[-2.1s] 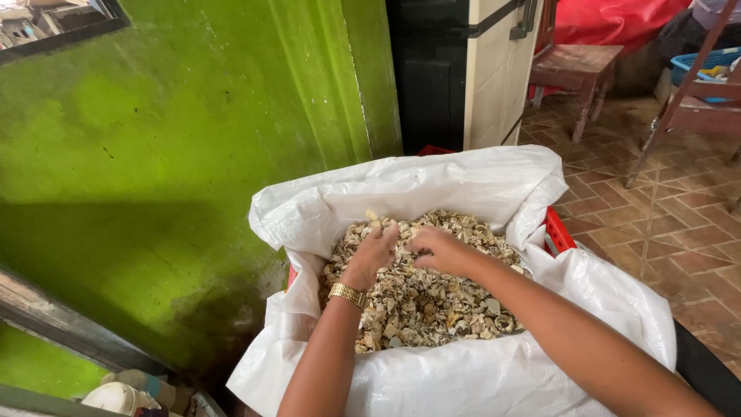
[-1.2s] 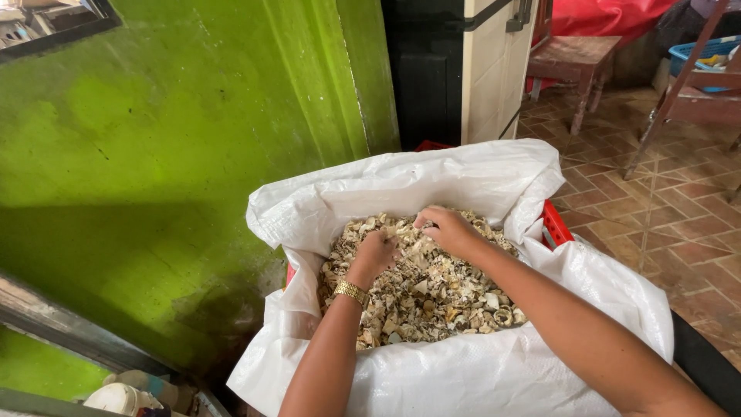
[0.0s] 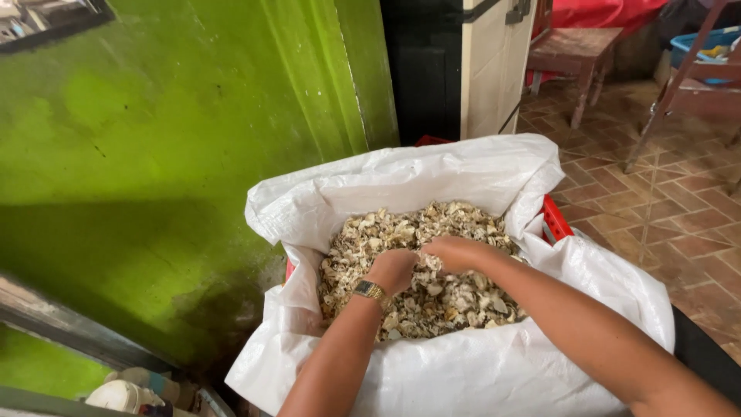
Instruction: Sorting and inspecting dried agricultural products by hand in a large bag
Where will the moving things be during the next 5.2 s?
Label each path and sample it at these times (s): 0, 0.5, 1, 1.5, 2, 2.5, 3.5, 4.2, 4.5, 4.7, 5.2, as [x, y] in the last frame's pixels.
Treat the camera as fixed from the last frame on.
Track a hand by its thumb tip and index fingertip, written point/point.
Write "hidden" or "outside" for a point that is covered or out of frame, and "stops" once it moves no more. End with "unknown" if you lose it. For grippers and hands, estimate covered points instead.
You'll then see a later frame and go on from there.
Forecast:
handful of dried beige chips: [427, 263] [409, 228] [414, 218] [415, 222] [418, 227] [418, 221] [408, 231] [417, 227] [409, 229] [407, 226] [388, 223]
left hand: [407, 271]/[413, 265] [399, 245]/[394, 225] [403, 223]/[386, 223] [397, 222]/[405, 223] [398, 221]/[404, 212] [409, 227]/[400, 219] [422, 233]/[415, 218] [414, 223]/[415, 236] [412, 219]/[418, 228] [407, 217]/[412, 223] [398, 218]/[405, 222]
right hand: [444, 270]/[421, 254] [412, 220]/[427, 231] [410, 208]/[441, 232] [429, 200]/[425, 207] [430, 213]/[419, 214] [430, 215]/[424, 205] [419, 230]/[413, 224] [419, 224]/[418, 223] [418, 220]/[411, 223] [413, 230]/[407, 221] [415, 230]/[419, 239]

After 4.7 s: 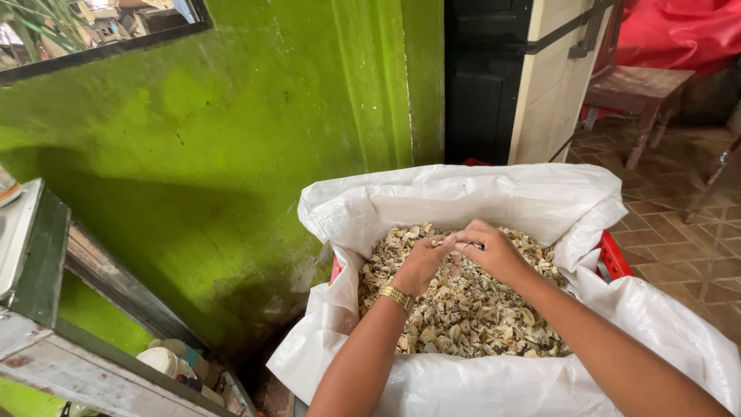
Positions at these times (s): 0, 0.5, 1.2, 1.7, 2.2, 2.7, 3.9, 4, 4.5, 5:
handful of dried beige chips: [453, 244] [433, 239] hidden hidden hidden hidden hidden hidden hidden hidden
handful of dried beige chips: hidden hidden hidden hidden [470, 315] [460, 245] stops
left hand: [456, 235]/[458, 242] [443, 236]/[449, 241] [451, 247]/[429, 240] [452, 330]/[446, 299] [461, 338]/[459, 316] [442, 254]/[434, 241] [441, 241]/[427, 230] [443, 238]/[426, 232] [451, 227]/[433, 240] [432, 243]/[428, 230]
right hand: [458, 249]/[453, 240] [461, 250]/[463, 259] [473, 299]/[463, 284] [483, 330]/[463, 290] [479, 329]/[462, 297] [465, 256]/[474, 231] [484, 243]/[476, 238] [492, 244]/[481, 232] [486, 228]/[479, 230] [487, 216]/[487, 234]

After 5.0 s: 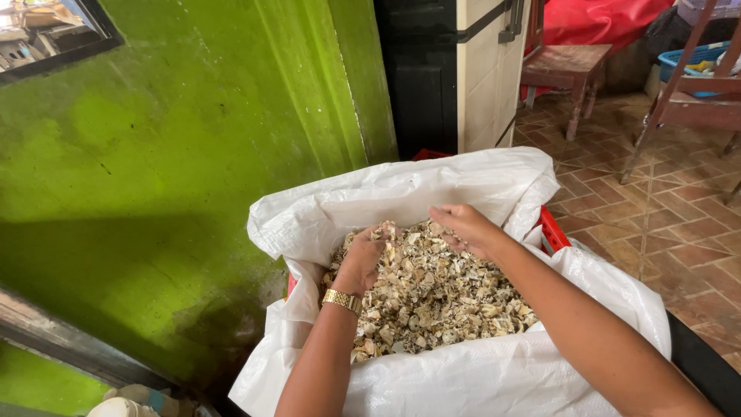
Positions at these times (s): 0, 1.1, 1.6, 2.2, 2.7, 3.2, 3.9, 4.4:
dried beige chip: hidden hidden [418, 236] [406, 240] [405, 238] [404, 234] [408, 237] [409, 240]
left hand: [381, 242]/[378, 228] [390, 236]/[396, 233] [406, 242]/[407, 233] [405, 245]/[398, 240] [407, 245]/[395, 242] [406, 238]/[406, 256] [413, 240]/[408, 239] [406, 240]/[410, 257]
right hand: [430, 207]/[433, 225] [441, 305]/[428, 286] [417, 249]/[416, 236] [409, 249]/[408, 236] [413, 236]/[409, 240] [411, 250]/[408, 236] [418, 236]/[415, 250] [414, 248]/[420, 253]

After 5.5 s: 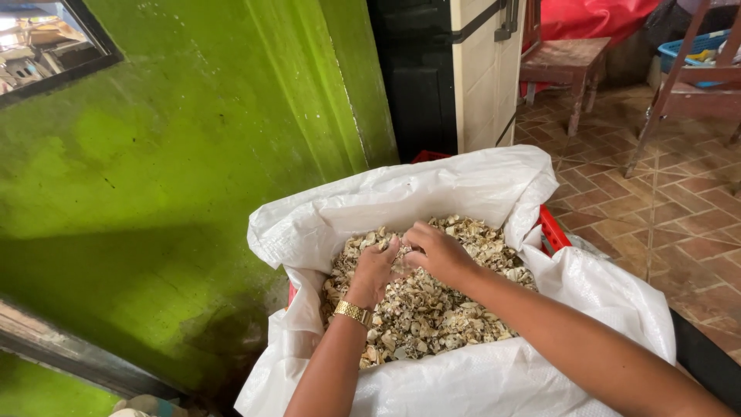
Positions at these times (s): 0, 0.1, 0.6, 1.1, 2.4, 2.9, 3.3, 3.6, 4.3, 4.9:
left hand: [398, 240]/[397, 255] [404, 232]/[392, 249] [401, 239]/[405, 241] [388, 243]/[393, 236] [416, 245]/[415, 246] [404, 239]/[406, 257] [404, 244]/[411, 256] [400, 232]/[410, 251] [390, 246]/[402, 236] [397, 248]/[401, 237]
right hand: [404, 259]/[412, 253] [409, 251]/[417, 255] [411, 248]/[407, 242] [412, 296]/[428, 301] [418, 249]/[408, 245] [405, 253]/[407, 245] [414, 239]/[424, 252] [399, 250]/[409, 252] [420, 242]/[414, 247] [403, 257]/[406, 254]

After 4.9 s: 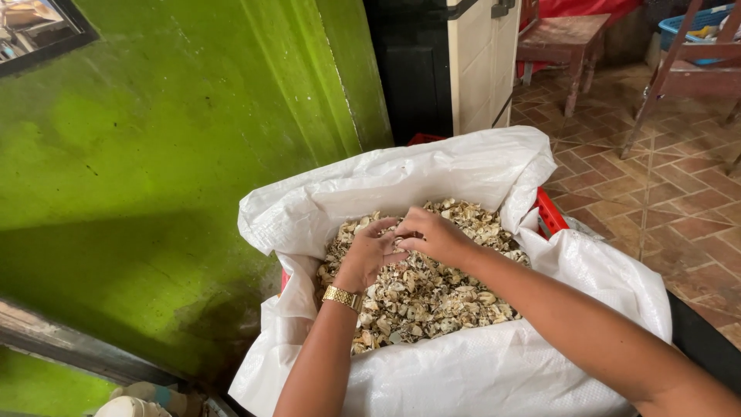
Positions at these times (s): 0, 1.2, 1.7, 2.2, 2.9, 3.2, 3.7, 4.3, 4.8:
left hand: [393, 234]/[397, 223] [403, 233]/[403, 234] [393, 229]/[397, 237] [397, 223]/[403, 241] [395, 234]/[399, 248] [397, 236]/[395, 254] [415, 240]/[408, 222] [421, 232]/[410, 217] [415, 226]/[407, 219]
right hand: [400, 243]/[402, 239] [407, 230]/[404, 230] [407, 223]/[402, 229] [405, 229]/[403, 227] [424, 284]/[423, 292] [410, 293]/[417, 300] [411, 230]/[410, 225] [415, 211]/[409, 222] [411, 217]/[408, 224]

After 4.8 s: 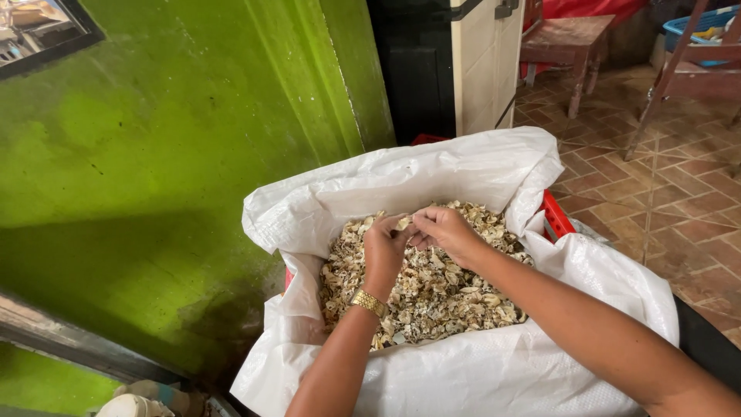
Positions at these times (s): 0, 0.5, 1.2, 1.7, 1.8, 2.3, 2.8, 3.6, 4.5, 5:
left hand: [418, 227]/[410, 220] [418, 237]/[412, 219] [399, 214]/[413, 236] [399, 218]/[407, 240] [395, 215]/[407, 238] [398, 218]/[404, 242] [391, 214]/[400, 240] [407, 224]/[415, 235] [403, 224]/[408, 235] [411, 223]/[423, 239]
right hand: [414, 218]/[411, 225] [417, 214]/[414, 222] [403, 218]/[409, 226] [410, 216]/[414, 232] [407, 218]/[412, 230] [406, 221]/[411, 228] [399, 229]/[402, 224] [405, 221]/[405, 218] [406, 216]/[404, 218] [411, 218]/[419, 229]

